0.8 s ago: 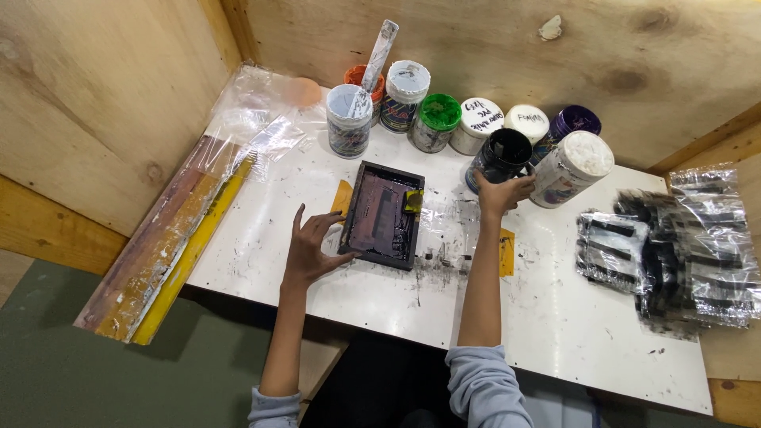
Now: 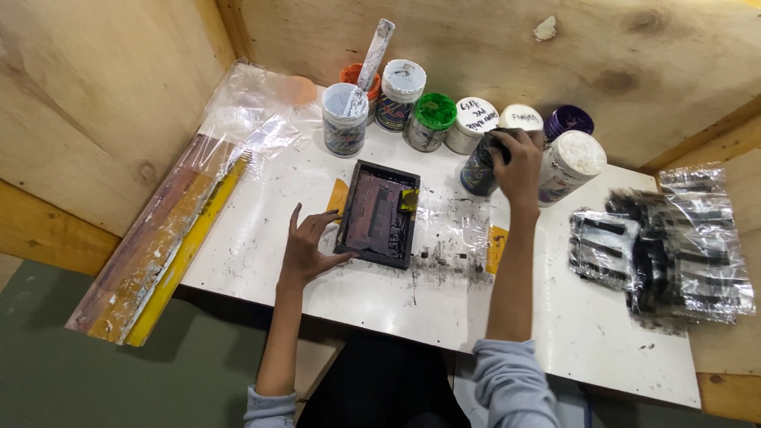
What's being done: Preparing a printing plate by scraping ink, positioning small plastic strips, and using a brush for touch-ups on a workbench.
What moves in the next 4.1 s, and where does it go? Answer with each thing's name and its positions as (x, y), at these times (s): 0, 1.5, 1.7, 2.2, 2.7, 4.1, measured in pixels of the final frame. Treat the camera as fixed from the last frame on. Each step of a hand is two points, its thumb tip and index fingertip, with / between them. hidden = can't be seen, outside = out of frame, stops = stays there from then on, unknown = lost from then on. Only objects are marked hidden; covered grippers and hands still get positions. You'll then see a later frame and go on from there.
long black ink spatula: (499, 141) (579, 154) (584, 154) (580, 159) (585, 170) (541, 169)
right hand: (491, 147)/(496, 131) (630, 162)/(636, 161) (635, 170)/(647, 169) (624, 183)/(634, 186) (635, 184)/(655, 185) (582, 199)/(584, 202)

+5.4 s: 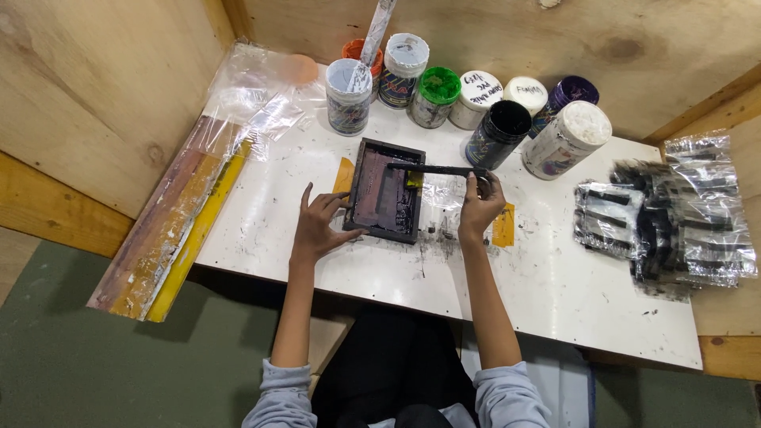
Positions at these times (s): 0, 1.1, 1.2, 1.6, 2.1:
long black ink spatula: (438, 170) (550, 120) (540, 120) stops
right hand: (470, 175)/(479, 168) (559, 124)/(570, 113) (542, 125)/(552, 111) (454, 170)/(462, 167) (414, 175)/(425, 177)

